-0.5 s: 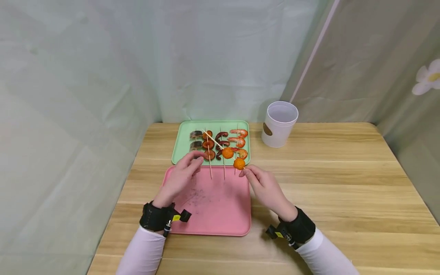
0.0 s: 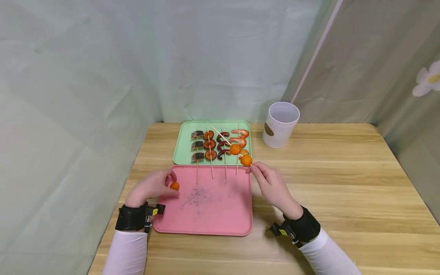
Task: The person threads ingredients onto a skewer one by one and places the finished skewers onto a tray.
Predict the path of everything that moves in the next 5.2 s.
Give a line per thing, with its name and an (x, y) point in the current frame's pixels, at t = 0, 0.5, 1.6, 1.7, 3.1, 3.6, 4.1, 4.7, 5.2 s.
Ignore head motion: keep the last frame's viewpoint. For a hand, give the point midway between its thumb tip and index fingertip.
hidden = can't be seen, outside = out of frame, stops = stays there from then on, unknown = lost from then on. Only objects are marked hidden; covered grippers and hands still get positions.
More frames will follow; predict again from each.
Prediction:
wooden skewer: (231, 145) (231, 146) (234, 142) (233, 143) (225, 156) (224, 156) (222, 156) (218, 149) (200, 149)
orange meatball: (175, 186) (175, 186) (197, 147) (200, 145) (193, 139) (202, 142) (212, 146) (206, 139) (198, 138)
orange meatball: (235, 149) (235, 150) (238, 146) (237, 147) (233, 160) (230, 159) (228, 160) (220, 151) (200, 148)
orange meatball: (246, 160) (246, 161) (250, 159) (250, 159) (248, 168) (244, 169) (241, 170) (233, 162) (202, 158)
left hand: (170, 188) (170, 189) (190, 142) (193, 140) (189, 136) (198, 141) (208, 145) (187, 139) (153, 141)
right hand: (242, 169) (242, 170) (246, 168) (246, 168) (247, 176) (242, 178) (237, 179) (230, 172) (191, 169)

